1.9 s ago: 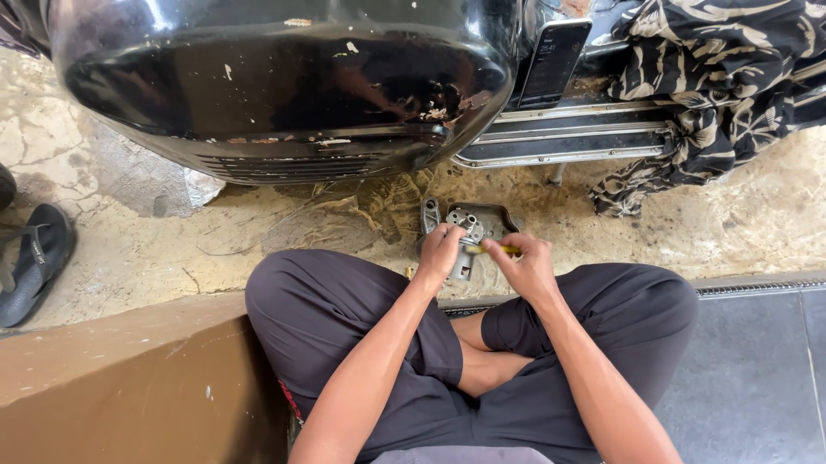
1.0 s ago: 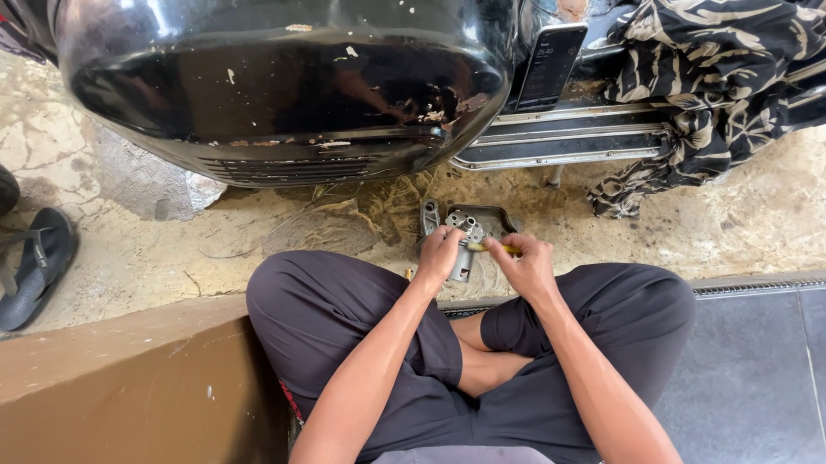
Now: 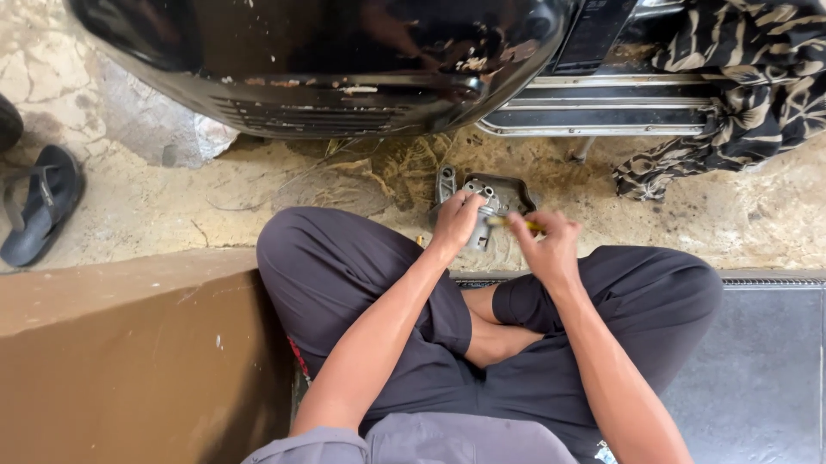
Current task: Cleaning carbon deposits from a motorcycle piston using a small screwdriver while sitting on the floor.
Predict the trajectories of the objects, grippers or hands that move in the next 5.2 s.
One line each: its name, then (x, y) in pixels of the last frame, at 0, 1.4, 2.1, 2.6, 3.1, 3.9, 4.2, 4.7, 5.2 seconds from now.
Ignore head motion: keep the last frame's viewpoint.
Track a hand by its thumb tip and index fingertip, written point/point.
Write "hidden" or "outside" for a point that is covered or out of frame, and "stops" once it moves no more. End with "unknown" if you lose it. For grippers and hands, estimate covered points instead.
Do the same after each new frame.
small yellow-handled brush tool: (518, 224) (514, 238) (554, 245) (506, 238) (489, 271) (518, 260) (515, 257) (521, 237) (532, 224)
left hand: (484, 197)/(483, 200) (499, 194)/(489, 200) (484, 186)/(500, 185) (482, 202)/(493, 193) (477, 196)/(491, 195) (486, 193)/(491, 183) (475, 188)/(493, 193) (486, 189)/(497, 197) (488, 186)/(504, 192)
right hand: (511, 216)/(522, 231) (501, 231)/(513, 242) (562, 242)/(538, 246) (508, 254)/(501, 223) (493, 292)/(485, 263) (527, 277)/(519, 262) (525, 267)/(513, 254) (520, 233)/(516, 247) (526, 218)/(535, 241)

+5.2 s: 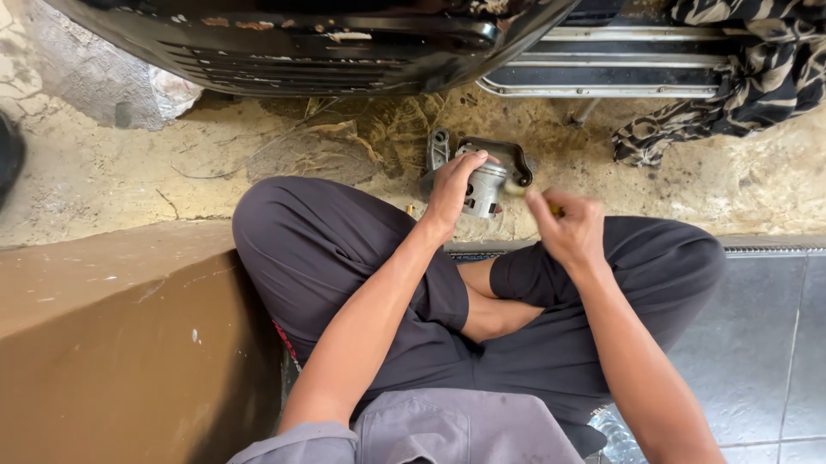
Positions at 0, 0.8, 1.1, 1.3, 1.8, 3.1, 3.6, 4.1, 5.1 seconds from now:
small yellow-handled brush tool: (536, 198) (528, 195) (530, 194) (527, 198) (526, 205) (521, 208) (522, 204) stops
left hand: (493, 156)/(508, 163) (495, 162)/(508, 168) (497, 157)/(512, 162) (493, 160)/(509, 162) (491, 166)/(505, 166) (484, 167)/(494, 166) (485, 164)/(495, 164) (484, 168)/(490, 166) (487, 171)/(488, 170)
right hand: (530, 191)/(539, 216) (519, 189)/(527, 213) (523, 190)/(532, 219) (521, 193)/(532, 224) (518, 199)/(534, 230) (521, 197)/(531, 234) (517, 197)/(533, 227) (520, 196)/(525, 228) (514, 197)/(524, 227)

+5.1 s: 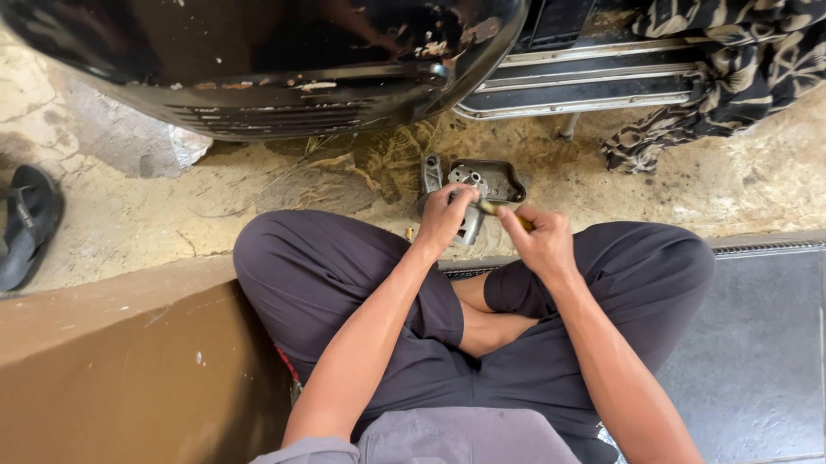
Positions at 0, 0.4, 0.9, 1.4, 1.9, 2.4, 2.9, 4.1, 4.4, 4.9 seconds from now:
small yellow-handled brush tool: (505, 215) (495, 235) (501, 232) (507, 231) (500, 230) (499, 229) (497, 233) (514, 211) stops
right hand: (500, 212)/(513, 240) (487, 227)/(506, 251) (492, 229)/(510, 253) (500, 224)/(517, 249) (495, 221)/(513, 245) (495, 226)/(510, 244) (491, 230)/(510, 245) (511, 204)/(523, 234) stops

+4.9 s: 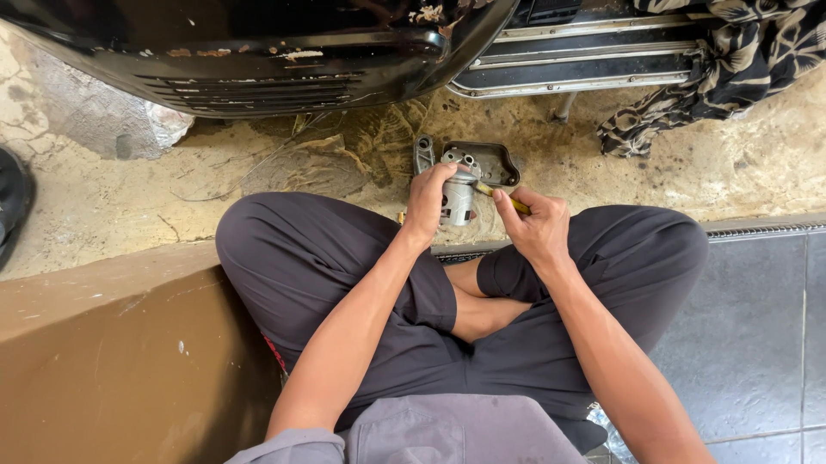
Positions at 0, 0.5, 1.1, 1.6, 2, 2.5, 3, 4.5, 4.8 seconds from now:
left hand: (459, 169)/(477, 170) (456, 173)/(464, 170) (454, 166)/(468, 174) (461, 170)/(468, 185) (452, 163)/(461, 180) (460, 170)/(458, 182) (453, 163)/(471, 183) (466, 171)/(479, 181) (446, 162)/(476, 178)

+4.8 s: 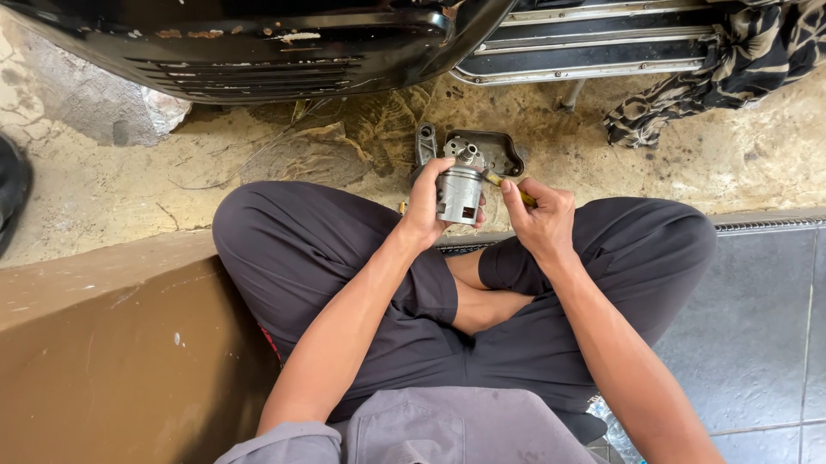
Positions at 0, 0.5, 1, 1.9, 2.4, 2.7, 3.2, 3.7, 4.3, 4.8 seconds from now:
silver metal piston: (460, 196) (476, 207) (463, 201) (473, 202) (472, 182) (478, 184) stops
small yellow-handled brush tool: (508, 188) (503, 196) (507, 192) (529, 163) (537, 170) (524, 189) (530, 181) (528, 185) stops
left hand: (451, 153)/(481, 169) (476, 170)/(485, 178) (459, 161)/(480, 171) (473, 177)/(499, 151) (488, 158)/(492, 149) (487, 157)/(496, 147) (488, 154)/(499, 152) stops
right hand: (508, 181)/(518, 212) (501, 184)/(515, 214) (502, 183)/(519, 213) (537, 160)/(523, 171) (543, 153)/(529, 182) (518, 158)/(530, 200) (534, 151)/(539, 190) (528, 150)/(532, 192) stops

